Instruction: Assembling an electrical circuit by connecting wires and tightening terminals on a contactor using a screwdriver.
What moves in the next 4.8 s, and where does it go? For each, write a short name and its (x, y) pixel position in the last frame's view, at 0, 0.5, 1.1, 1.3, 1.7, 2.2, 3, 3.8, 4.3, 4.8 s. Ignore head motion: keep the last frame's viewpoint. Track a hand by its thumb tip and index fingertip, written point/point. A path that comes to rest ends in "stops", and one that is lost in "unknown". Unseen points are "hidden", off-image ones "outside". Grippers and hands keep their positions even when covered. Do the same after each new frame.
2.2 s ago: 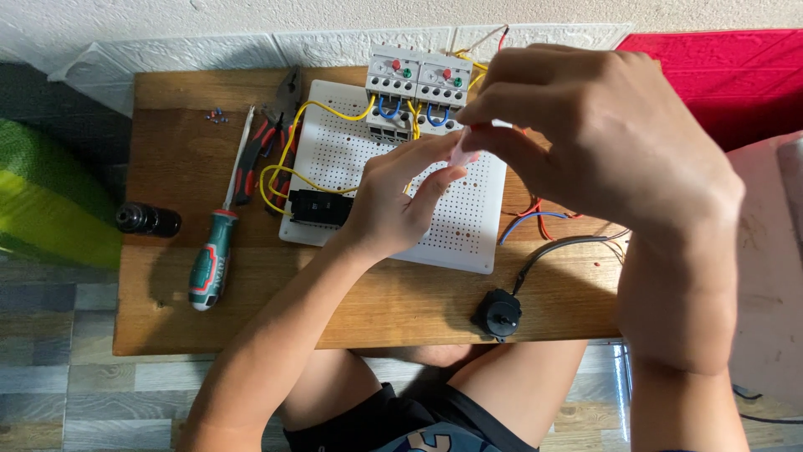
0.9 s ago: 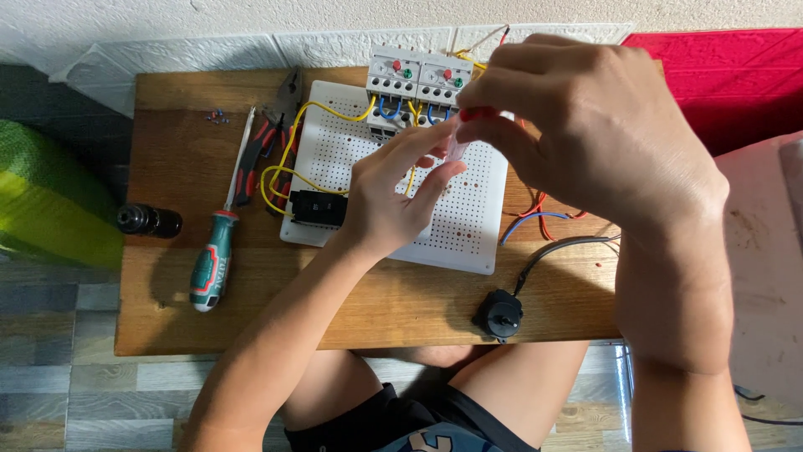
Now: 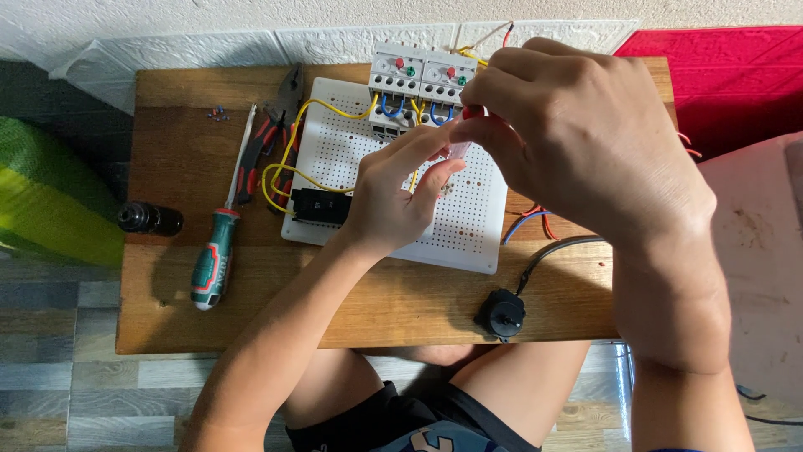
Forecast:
left hand: (455, 157)/(466, 125) (456, 165)/(463, 126) (470, 172)/(459, 123) (461, 163)/(467, 136) (457, 164)/(465, 132) (460, 165)/(460, 138) (468, 163)/(459, 151) (453, 156)/(453, 165) (463, 160)/(459, 163) (453, 158)/(465, 154)
right hand: (453, 121)/(486, 109) (466, 128)/(475, 116) (462, 121)/(484, 114) (446, 125)/(494, 119) (451, 134)/(444, 121) (453, 123)/(462, 123) (458, 124)/(489, 118) (452, 114)/(508, 121) (442, 124)/(501, 124) (470, 116)/(465, 110)

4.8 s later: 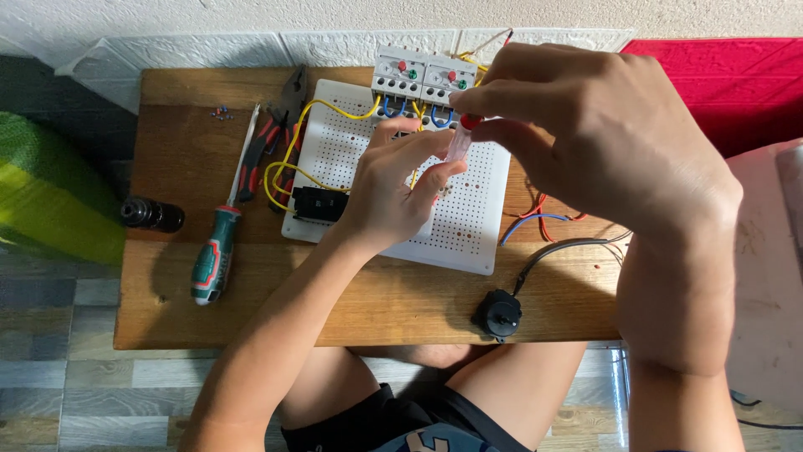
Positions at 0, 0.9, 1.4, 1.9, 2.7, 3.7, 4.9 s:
left hand: (451, 159)/(463, 156) (452, 157)/(464, 151) (464, 163)/(459, 148) (457, 161)/(465, 153) (463, 165)/(468, 151) (473, 169)/(455, 140) (458, 159)/(463, 148)
right hand: (468, 118)/(463, 113) (472, 112)/(478, 114) (460, 121)/(466, 129) (462, 124)/(475, 121) (459, 126)/(473, 130) (464, 133)/(472, 124) (461, 120)/(488, 118)

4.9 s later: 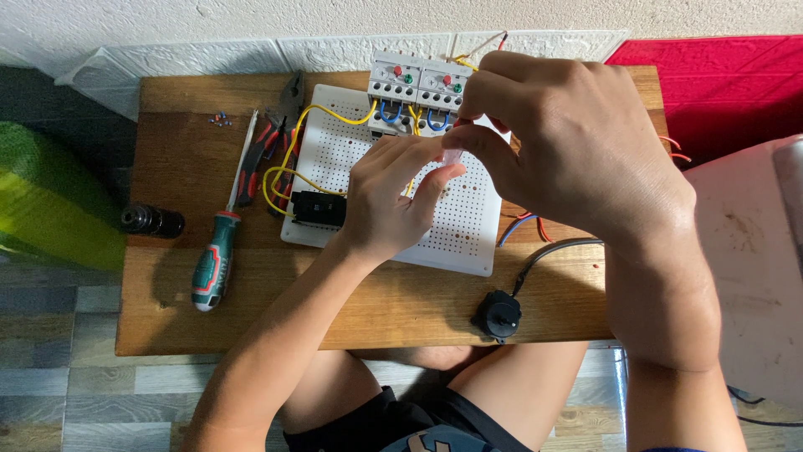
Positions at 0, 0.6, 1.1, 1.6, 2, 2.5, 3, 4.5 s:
clear tester screwdriver with red cap: (452, 156) (450, 156) (451, 156) (451, 158) (422, 155) (412, 143) (415, 136) (520, 188)
left hand: (453, 161)/(457, 151) (454, 163)/(456, 154) (455, 164)/(452, 157) (455, 163)/(457, 150) (442, 152)/(436, 143) (442, 153)/(435, 148) (446, 156)/(443, 146) (430, 152)/(437, 118)
right hand: (454, 124)/(480, 120) (455, 125)/(480, 121) (454, 128)/(480, 121) (454, 127)/(480, 123) (466, 203)/(474, 167) (440, 201)/(439, 184) (443, 202)/(440, 186) (514, 140)/(510, 128)

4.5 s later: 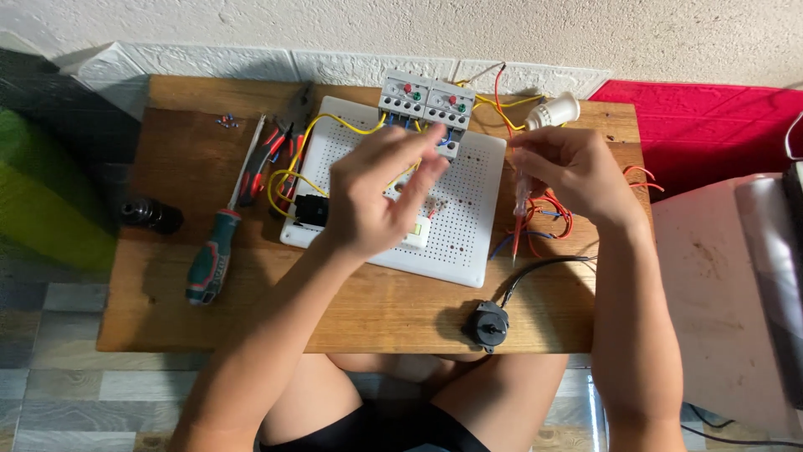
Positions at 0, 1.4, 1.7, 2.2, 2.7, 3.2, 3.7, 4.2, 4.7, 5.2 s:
short red wire: hidden hidden hidden hidden (512, 181) (494, 205) (486, 221) (494, 243) (488, 248) (488, 248)
short red wire: hidden hidden hidden hidden hidden hidden hidden (564, 186) (535, 173) (499, 188)
left hand: (441, 165)/(450, 135) (342, 92)/(359, 79) (352, 97)/(365, 81) (361, 102)/(374, 83) (485, 210)/(501, 207) (485, 224)/(504, 220) (490, 225)/(476, 236) (487, 261)/(488, 262) (488, 218)/(496, 215) (478, 205)/(501, 208)
right hand: (512, 161)/(507, 151) (551, 147)/(551, 134) (542, 193)/(544, 174) (548, 175)/(548, 154) (532, 156)/(536, 133) (509, 177)/(505, 161) (556, 168)/(563, 167) (549, 205)/(556, 190) (537, 188)/(537, 164) (492, 212)/(484, 172)

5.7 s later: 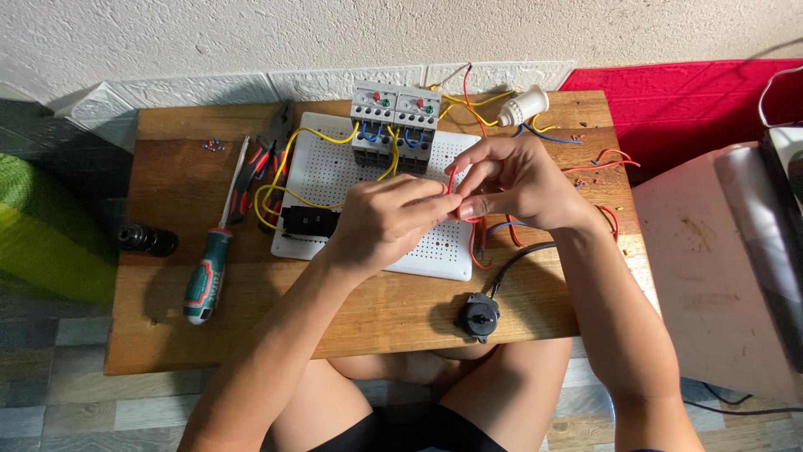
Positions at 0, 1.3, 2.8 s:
clear tester screwdriver with red cap: (483, 232) (509, 204) (456, 73)
short red wire: (452, 190) (395, 169) (393, 163)
left hand: (442, 209)/(460, 205) (392, 167)/(385, 169) (396, 166)/(377, 167)
right hand: (458, 220)/(449, 179) (497, 157)/(495, 143) (479, 23)/(496, 22)

